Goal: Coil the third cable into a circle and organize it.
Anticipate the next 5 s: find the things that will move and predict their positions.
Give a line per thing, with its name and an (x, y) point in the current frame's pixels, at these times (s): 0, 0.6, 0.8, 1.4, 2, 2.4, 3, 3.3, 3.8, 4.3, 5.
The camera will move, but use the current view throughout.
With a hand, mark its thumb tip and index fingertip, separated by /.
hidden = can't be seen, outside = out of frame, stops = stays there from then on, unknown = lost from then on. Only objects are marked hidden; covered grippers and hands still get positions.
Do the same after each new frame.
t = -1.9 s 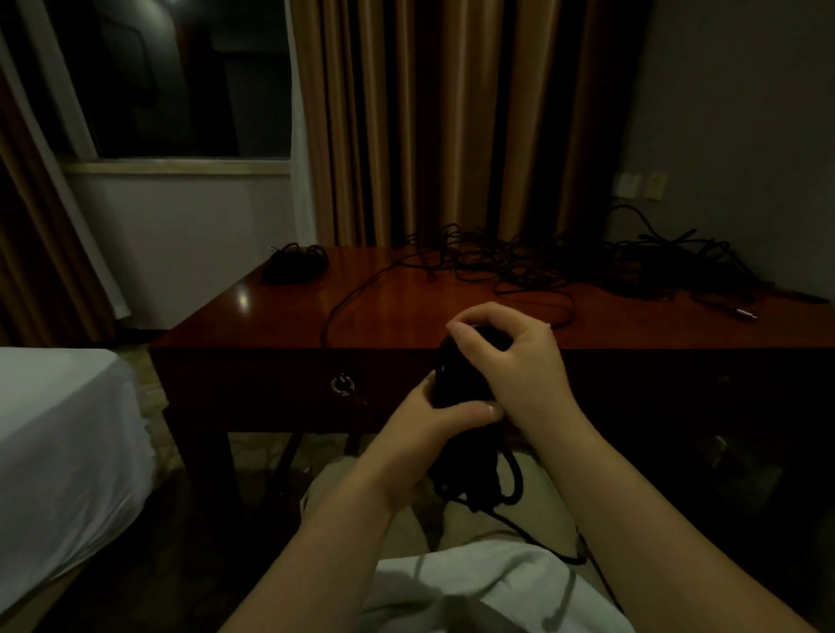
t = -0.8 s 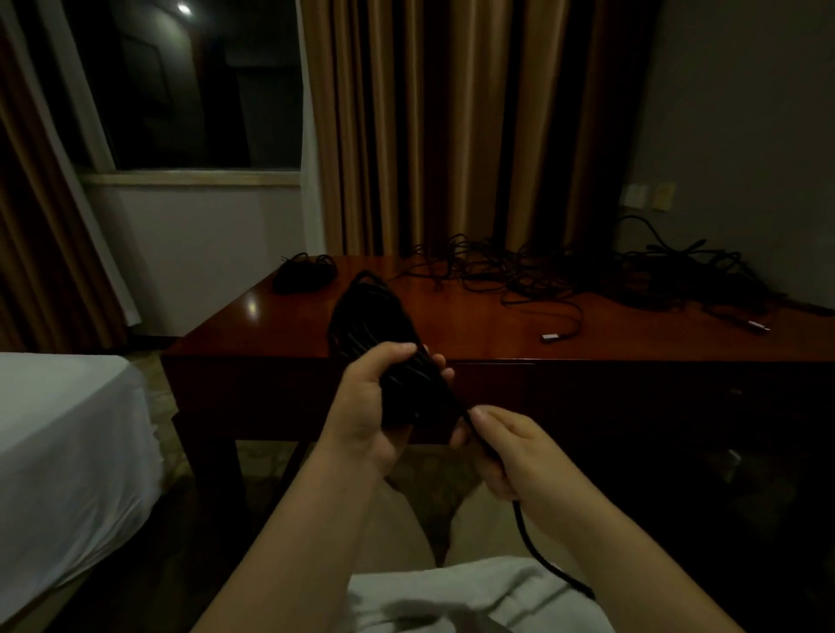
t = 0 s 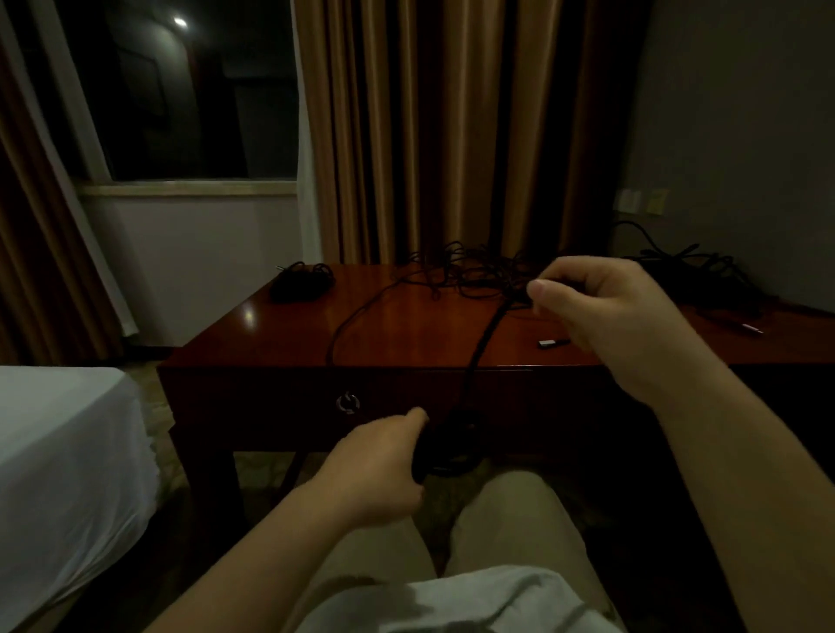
coiled black cable bundle: (446, 446) (442, 397) (437, 426) (523, 458) (425, 385) (505, 506) (448, 401) (379, 390) (399, 433) (488, 489) (449, 477)
left hand: (425, 479)/(436, 437) (448, 439)/(428, 352) (433, 456)/(420, 416) (508, 509)/(502, 379) (427, 418)/(400, 369) (482, 519)/(505, 463) (477, 444)/(466, 390) (397, 408)/(385, 371) (408, 454)/(393, 417) (493, 555)/(509, 454) (431, 435)/(448, 429)
right hand: (523, 271)/(527, 309) (463, 451)/(475, 492) (440, 472)/(448, 486) (467, 401)/(478, 427) (444, 439)/(459, 472) (423, 366)/(462, 397) (469, 408)/(474, 446) (451, 432)/(463, 466) (416, 471)/(438, 500) (463, 421)/(459, 428) (475, 434)/(466, 449)

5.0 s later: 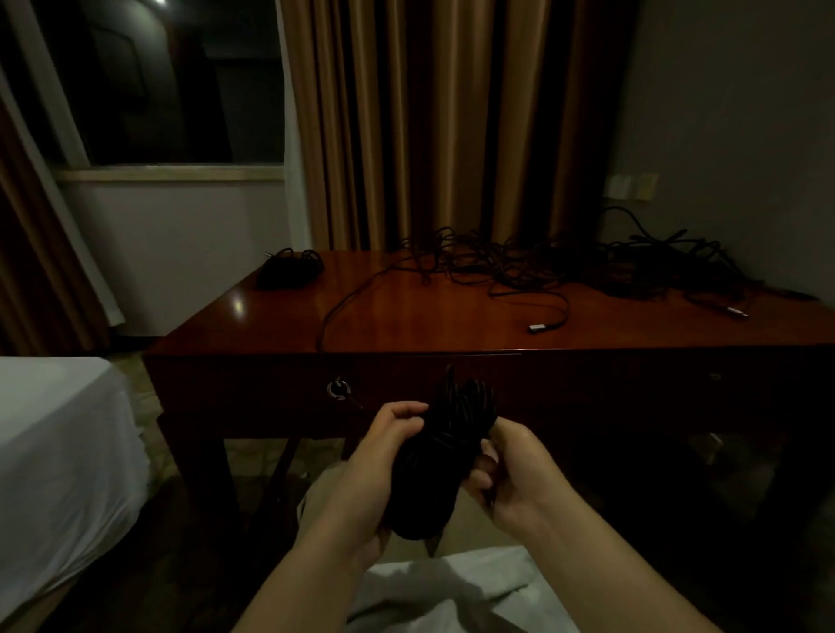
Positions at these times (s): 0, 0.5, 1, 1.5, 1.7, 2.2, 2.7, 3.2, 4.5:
coiled black cable bundle: (440, 457) (457, 450) (418, 400) (395, 405) (401, 407) (427, 427) (397, 433) (409, 444) (431, 496)
left hand: (422, 416)/(439, 409) (491, 475)/(456, 417) (467, 407)/(444, 388) (380, 370)/(411, 363) (389, 396)/(417, 362) (427, 422)/(432, 382) (404, 401)/(412, 389) (413, 401)/(431, 398) (429, 458)/(439, 430)
right hand: (466, 415)/(457, 429) (469, 423)/(448, 423) (488, 416)/(491, 408) (469, 385)/(453, 405) (446, 364)/(466, 410) (435, 387)/(432, 428) (410, 402)/(444, 441) (446, 402)/(452, 440) (426, 439)/(435, 409)

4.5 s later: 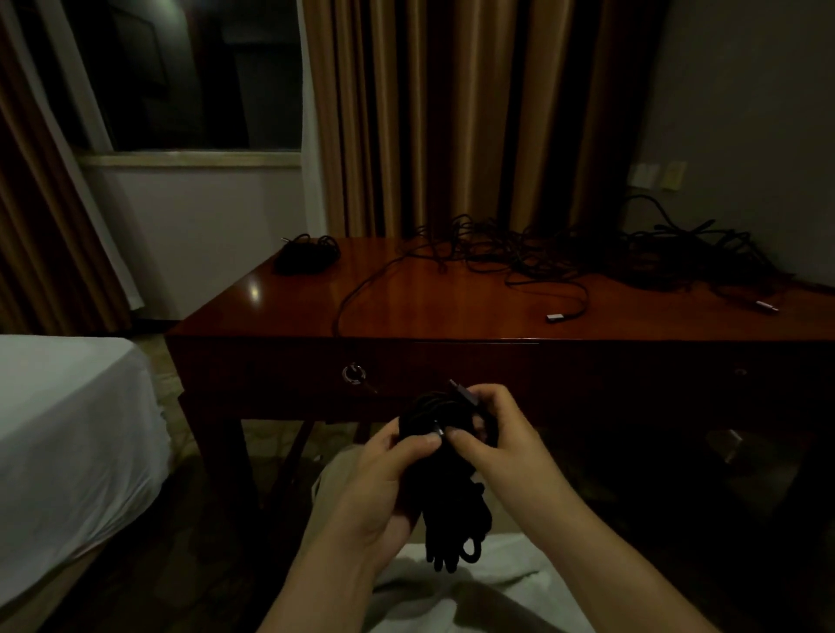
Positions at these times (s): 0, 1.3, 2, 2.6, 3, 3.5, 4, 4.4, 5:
coiled black cable bundle: (446, 479) (438, 504) (439, 508) (441, 539) (444, 535) (452, 524) (447, 543) (450, 540) (450, 531)
left hand: (445, 442)/(455, 415) (424, 447)/(432, 440) (435, 451)/(442, 449) (424, 454)/(424, 465) (406, 440)/(425, 466) (429, 458)/(454, 458) (435, 479)/(430, 462) (436, 476)/(432, 460) (432, 483)/(439, 465)
right hand: (442, 423)/(451, 394) (440, 442)/(458, 460) (433, 448)/(437, 453) (424, 490)/(418, 499) (418, 464)/(420, 494) (435, 456)/(430, 473) (490, 437)/(460, 463) (462, 464)/(464, 458) (464, 483)/(462, 483)

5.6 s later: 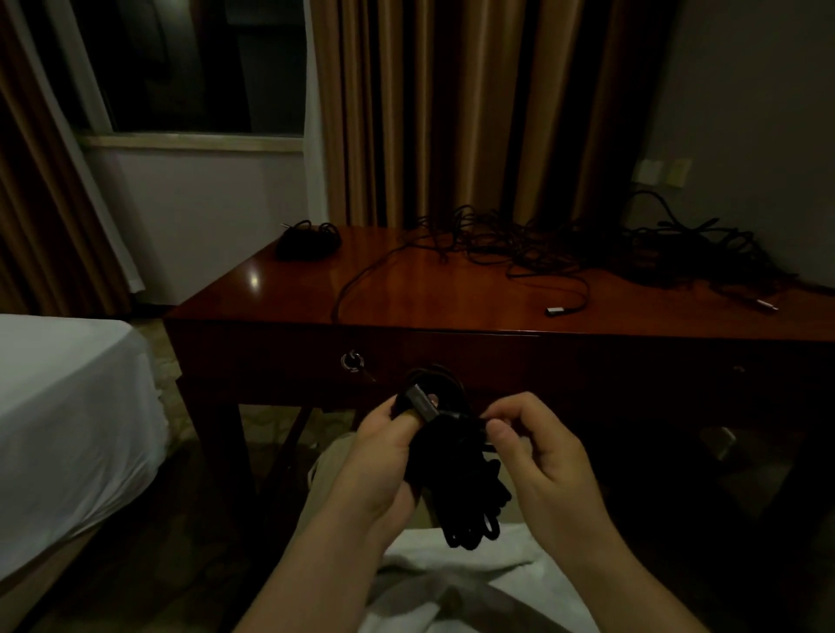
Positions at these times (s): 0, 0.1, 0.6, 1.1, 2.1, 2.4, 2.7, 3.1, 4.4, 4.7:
coiled black cable bundle: (453, 459) (451, 462) (438, 412) (441, 412) (459, 440) (454, 429) (460, 410) (466, 425) (499, 483) (504, 481)
left hand: (435, 395)/(454, 395) (431, 395)/(446, 383) (437, 377)/(420, 338) (439, 407)/(421, 366) (470, 460)/(475, 401) (453, 393)/(429, 363) (468, 406)/(450, 367) (440, 423)/(435, 389) (479, 419)/(465, 435) (494, 418)/(473, 438)
right hand: (474, 416)/(472, 431) (466, 413)/(475, 437) (449, 405)/(456, 424) (461, 408)/(467, 438) (474, 447)/(461, 447) (460, 416)/(467, 373) (442, 429)/(485, 365) (445, 437)/(473, 369) (467, 459)/(461, 425) (475, 459)/(463, 428)

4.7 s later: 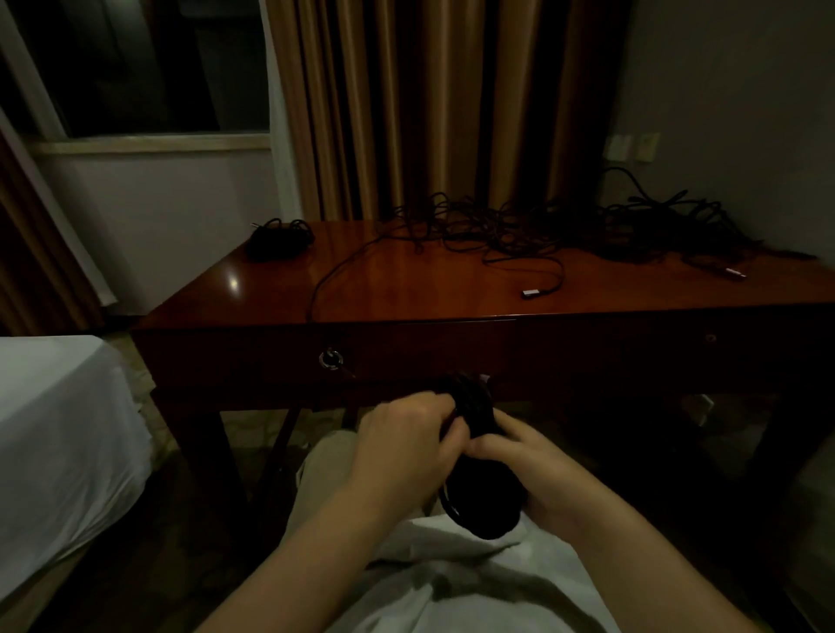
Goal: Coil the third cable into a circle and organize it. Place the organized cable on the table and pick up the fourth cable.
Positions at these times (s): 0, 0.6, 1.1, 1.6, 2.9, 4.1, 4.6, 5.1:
coiled black cable bundle: (481, 467) (494, 452) (478, 452) (459, 403) (321, 231) stops
long loose black cable with silver plugs: (468, 228) (468, 228) (468, 228) (468, 228) (468, 228) (468, 228) (419, 153) (410, 113)
left hand: (468, 405)/(450, 427) (476, 374)/(453, 412) (474, 361)/(490, 356) (435, 319)/(423, 328) (289, 229)/(277, 213) (373, 267)/(381, 253) (392, 265)/(396, 269) (384, 231)/(397, 183)
right hand: (451, 448)/(439, 418) (477, 378)/(459, 374) (482, 356)/(456, 375) (478, 384)/(459, 401) (312, 235)/(334, 223) (390, 273)/(385, 262) (419, 272)/(411, 279) (411, 232)/(397, 239)

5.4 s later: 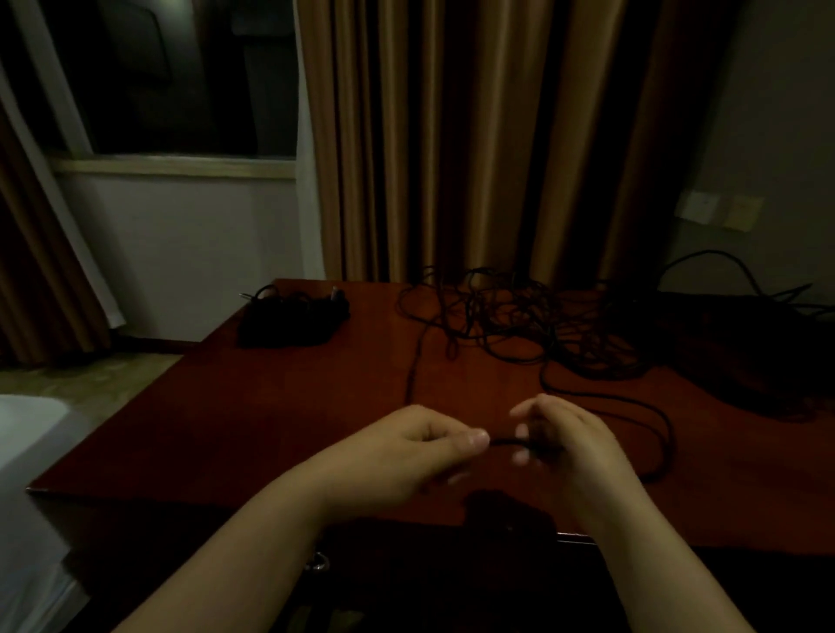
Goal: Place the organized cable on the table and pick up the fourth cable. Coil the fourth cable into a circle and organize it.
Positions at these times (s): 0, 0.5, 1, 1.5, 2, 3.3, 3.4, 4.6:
long loose black cable with silver plugs: (496, 326) (507, 336) (504, 343) (487, 341) (464, 349) (449, 347) (443, 346) (476, 403)
left hand: (495, 425)/(459, 480) (192, 292)/(213, 314) (313, 354)/(345, 387) (326, 374)/(335, 413) (376, 345)/(387, 356) (319, 277)/(341, 292) (286, 278)/(308, 297) unknown
right hand: (532, 398)/(506, 415) (418, 569)/(427, 618) outside (464, 407)/(495, 370) (402, 400)/(388, 388) (350, 383)/(336, 366) (362, 439)/(362, 458) unknown

